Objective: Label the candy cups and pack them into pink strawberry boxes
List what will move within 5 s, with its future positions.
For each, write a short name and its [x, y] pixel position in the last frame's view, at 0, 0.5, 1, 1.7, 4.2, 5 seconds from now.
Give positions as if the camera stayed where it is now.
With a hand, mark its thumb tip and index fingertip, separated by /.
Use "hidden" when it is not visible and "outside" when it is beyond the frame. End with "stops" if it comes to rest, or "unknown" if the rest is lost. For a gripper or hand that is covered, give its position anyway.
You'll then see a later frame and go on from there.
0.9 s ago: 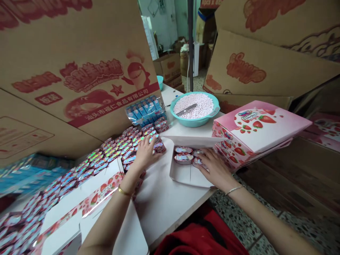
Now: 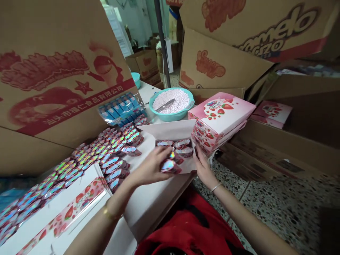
pink strawberry box: [174, 152] [174, 153] [173, 153] [173, 153] [176, 163] [177, 154]
bunch of oval candy cups: [171, 162] [183, 161] [183, 161] [183, 161] hidden hidden
bunch of oval candy cups: [133, 145] [133, 145] [135, 142] [162, 161] hidden hidden
left hand: [171, 172]/[174, 148] [164, 160]/[172, 150] [140, 151]/[138, 135] [165, 169]/[165, 146] [152, 153]/[162, 151] [174, 164]/[173, 145]
right hand: [194, 155]/[195, 143] [194, 156]/[194, 145] [172, 170]/[168, 156] [177, 166]/[175, 156] [195, 143]/[186, 137] [195, 166]/[200, 146]

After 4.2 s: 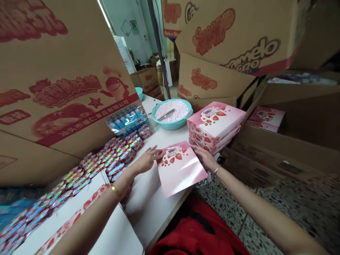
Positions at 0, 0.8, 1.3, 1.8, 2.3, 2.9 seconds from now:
pink strawberry box: [180, 167] [180, 158] [181, 159] [179, 159] [179, 158] [178, 156]
left hand: [157, 159]/[166, 157] [178, 168]/[175, 150] [177, 165]/[172, 150] [174, 170]/[171, 154] [175, 170]/[174, 158] [176, 170]/[174, 161]
right hand: [196, 147]/[188, 143] [197, 170]/[201, 150] [198, 168]/[199, 147] [198, 169]/[193, 152] [191, 168]/[192, 152] [191, 166]/[192, 152]

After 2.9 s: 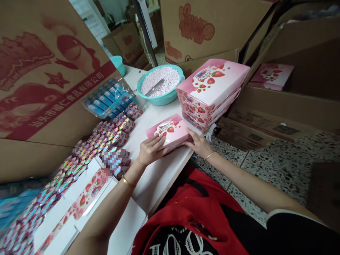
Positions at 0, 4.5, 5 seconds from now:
pink strawberry box: [169, 133] [213, 65] [213, 65]
pink strawberry box: hidden [155, 163] [167, 172]
left hand: [168, 147]/[166, 139] [133, 149]/[132, 153] [160, 170]/[142, 152]
right hand: [184, 141]/[184, 127] [162, 131]/[165, 136] [173, 163]/[165, 142]

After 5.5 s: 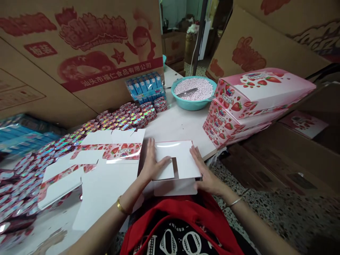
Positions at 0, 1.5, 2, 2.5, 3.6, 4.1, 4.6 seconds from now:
pink strawberry box: [175, 166] [171, 153] [178, 133] [174, 122] [177, 119] [178, 118] [177, 114]
bunch of oval candy cups: [160, 105] [160, 105] [158, 101] [152, 112] [185, 102] stops
bunch of oval candy cups: hidden hidden hidden hidden [154, 108] [187, 123] [180, 117]
left hand: [167, 156]/[152, 137] [150, 114]/[148, 105] [163, 105]/[159, 96] [148, 126]/[154, 107] [154, 113]/[149, 107] [185, 133]/[186, 120] [143, 116]/[140, 107]
right hand: [193, 178]/[192, 146] [184, 147]/[190, 135] [195, 135]/[193, 124] [190, 127]/[189, 116] [192, 122]/[190, 112] [192, 117]/[192, 111] [174, 122]/[175, 111]

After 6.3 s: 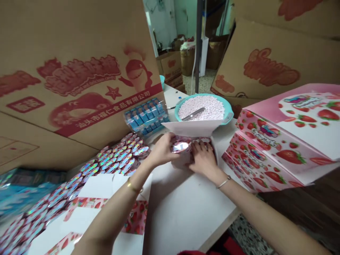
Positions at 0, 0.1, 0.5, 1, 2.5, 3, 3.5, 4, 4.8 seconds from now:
pink strawberry box: [192, 147] [195, 147] [193, 147] [195, 146] [195, 171] [192, 170] [192, 169] [196, 176] [197, 173]
bunch of oval candy cups: [180, 146] [184, 145] [182, 161] [182, 161] [182, 161] [182, 161] [182, 161] hidden hidden
bunch of oval candy cups: hidden hidden hidden [144, 151] [185, 181] [185, 181] [185, 181] hidden hidden
left hand: [178, 153]/[175, 138] [182, 152]/[181, 139] [164, 146]/[162, 137] [149, 154]/[146, 141] [182, 186]/[174, 164] [168, 167]/[168, 161] [177, 166]/[169, 151] [172, 160]/[176, 155] [198, 192]/[198, 170]
right hand: [185, 161]/[190, 144] [187, 160]/[193, 142] [185, 160]/[191, 140] [188, 145]/[186, 142] [221, 176]/[216, 159] [207, 194]/[209, 163] [207, 192]/[207, 164] [209, 189]/[205, 165] [212, 192]/[215, 166]

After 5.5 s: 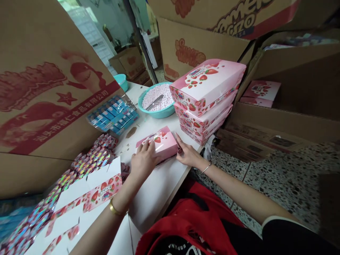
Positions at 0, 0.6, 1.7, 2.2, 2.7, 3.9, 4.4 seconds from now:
pink strawberry box: [158, 145] [158, 144] [149, 152] [215, 21] [128, 122] stops
stack of flat box blanks: [90, 209] [90, 209] [90, 209] [90, 209] [90, 209] [91, 227] [185, 163]
left hand: [160, 155]/[154, 141] [154, 158]/[154, 144] [140, 155]/[139, 152] [199, 70]/[185, 55] [64, 200]/[63, 197] outside [134, 178]/[130, 175]
right hand: [179, 153]/[175, 133] [174, 155]/[171, 138] [164, 153]/[173, 131] [252, 2]/outside [132, 175]/[136, 169] [97, 203]/[105, 193] [184, 153]/[186, 152]

